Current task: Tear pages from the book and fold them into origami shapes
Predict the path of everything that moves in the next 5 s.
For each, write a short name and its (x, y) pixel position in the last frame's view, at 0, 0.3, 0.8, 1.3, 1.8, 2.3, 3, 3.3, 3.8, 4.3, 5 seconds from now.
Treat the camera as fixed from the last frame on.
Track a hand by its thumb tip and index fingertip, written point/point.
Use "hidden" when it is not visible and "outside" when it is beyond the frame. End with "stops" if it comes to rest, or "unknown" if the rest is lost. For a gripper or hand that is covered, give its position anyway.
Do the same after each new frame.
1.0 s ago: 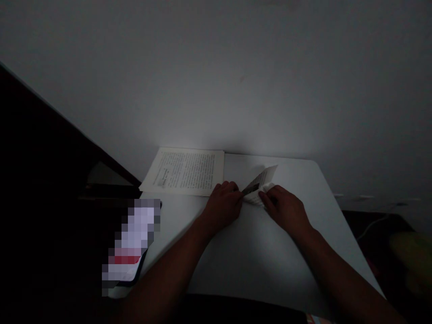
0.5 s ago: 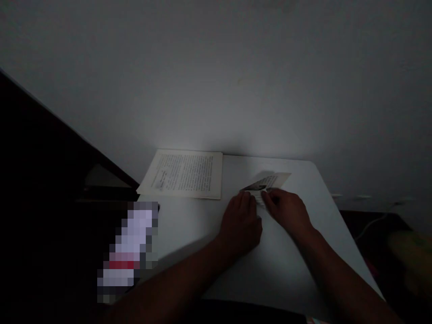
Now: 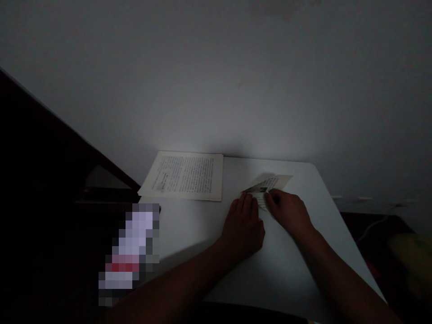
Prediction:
left hand: (261, 223)/(257, 200) (260, 222)/(257, 201) (261, 222)/(254, 199) (260, 222)/(254, 199) (262, 222)/(256, 201) (261, 225)/(260, 206) (262, 225)/(250, 199) (261, 225)/(248, 198) (262, 225)/(249, 198) (262, 227)/(251, 203) (261, 226)/(259, 209)

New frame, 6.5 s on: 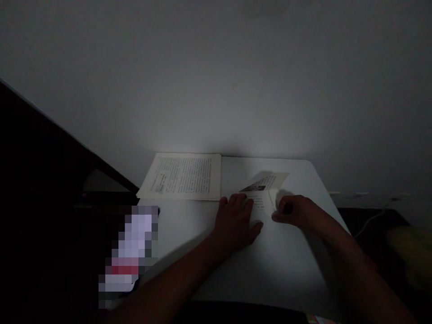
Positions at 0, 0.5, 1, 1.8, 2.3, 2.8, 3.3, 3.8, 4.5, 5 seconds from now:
folded printed book page: (264, 191) (267, 193) (267, 204) (261, 209) (258, 208) stops
left hand: (261, 225)/(253, 204) (260, 223)/(253, 205) (254, 217)/(251, 205) (248, 214)/(255, 204) (257, 230)/(254, 204) (255, 228)/(256, 212) (254, 225)/(256, 212) (255, 224)/(253, 212) (249, 213)/(248, 214) (251, 207)/(245, 209)
right hand: (274, 217)/(283, 216) (286, 187)/(293, 177) (277, 189)/(278, 188) (272, 204)/(272, 201) (268, 224)/(261, 206) (269, 226)/(262, 206) (268, 224)/(261, 206) (268, 220)/(261, 206) (269, 214)/(266, 212) (266, 208)/(265, 205)

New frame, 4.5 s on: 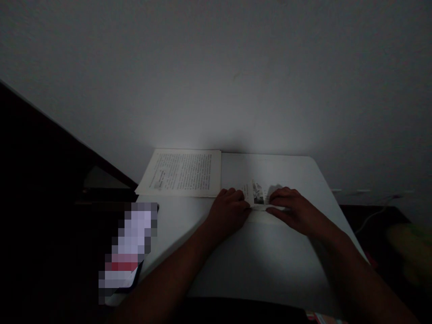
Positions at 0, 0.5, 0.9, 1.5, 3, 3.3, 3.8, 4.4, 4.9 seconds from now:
left hand: (250, 210)/(248, 211) (252, 204)/(245, 206) (251, 203)/(244, 202) (250, 202)/(243, 198) (233, 202)/(229, 190) (228, 204)/(221, 193) (234, 204)/(230, 201) (251, 205)/(244, 204) (227, 205)/(222, 207)
right hand: (270, 211)/(267, 209) (267, 205)/(266, 202) (264, 202)/(267, 202) (262, 203)/(272, 198) (272, 204)/(279, 197) (280, 205)/(286, 195) (281, 201)/(286, 198) (256, 204)/(260, 206) (274, 206)/(285, 212)

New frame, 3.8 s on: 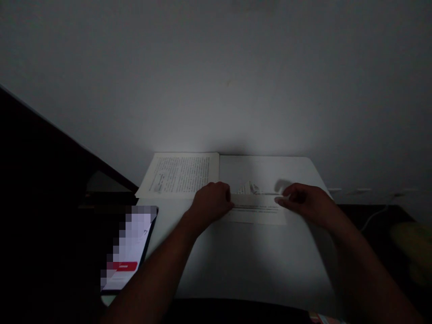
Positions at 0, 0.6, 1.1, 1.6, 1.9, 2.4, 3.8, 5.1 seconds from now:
folded printed book page: (254, 203) (251, 202) (251, 204) (251, 205) (260, 201) (264, 185) (259, 199) (253, 193)
left hand: (231, 206)/(227, 203) (248, 206)/(241, 206) (225, 207)/(220, 209) (221, 203)/(219, 204) (264, 219)/(257, 196) (246, 192)/(252, 185) (244, 215)/(251, 203) (245, 201)/(240, 200)
right hand: (277, 202)/(282, 199) (252, 205)/(257, 208) (271, 207)/(281, 212) (274, 206)/(278, 203) (277, 192)/(283, 195) (291, 171)/(282, 183) (266, 192)/(264, 178) (263, 197)/(264, 196)

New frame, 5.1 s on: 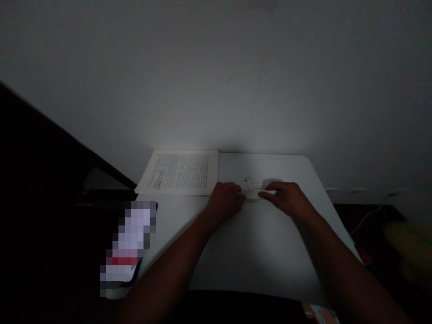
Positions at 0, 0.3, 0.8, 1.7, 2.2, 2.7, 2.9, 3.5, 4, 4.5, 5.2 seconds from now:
left hand: (244, 197)/(239, 196) (244, 197)/(240, 195) (247, 201)/(244, 202) (249, 198)/(242, 196) (249, 196)/(242, 191) (250, 200)/(244, 188) (244, 200)/(240, 184) (243, 195)/(241, 191) (255, 197)/(252, 195) stops
right hand: (261, 193)/(263, 193) (260, 198)/(262, 191) (258, 201)/(252, 201) (255, 196)/(255, 192) (255, 195)/(256, 191) (255, 195)/(257, 191) (255, 196)/(257, 190) (256, 195)/(257, 190) (258, 193)/(258, 188) (269, 198)/(274, 190) (284, 191)/(283, 187)

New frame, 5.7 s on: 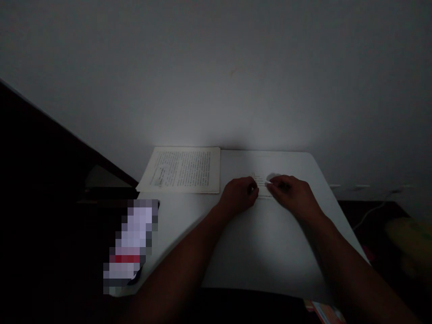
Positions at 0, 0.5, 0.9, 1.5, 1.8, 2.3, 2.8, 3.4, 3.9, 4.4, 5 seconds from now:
folded printed book page: (261, 186) (258, 186) (256, 186) (252, 186) (251, 187) (251, 185) (265, 172) (258, 176) (262, 180) (261, 180) (257, 185)
left hand: (257, 191)/(256, 190) (255, 184)/(253, 185) (251, 178)/(247, 181) (248, 175)/(243, 179) (231, 165)/(233, 170) (211, 158)/(223, 162) (213, 158)/(220, 158) (247, 177)/(243, 173) (248, 179)/(243, 177) (240, 180)/(246, 175) (240, 181)/(243, 176)
right hand: (271, 186)/(271, 182) (267, 190)/(268, 183) (263, 195)/(265, 184) (256, 198)/(255, 179) (257, 198)/(257, 179) (258, 196)/(258, 176) (268, 185)/(276, 166) (264, 189)/(271, 168) (274, 182)/(277, 174) (280, 183)/(279, 181) (267, 197)/(263, 191)

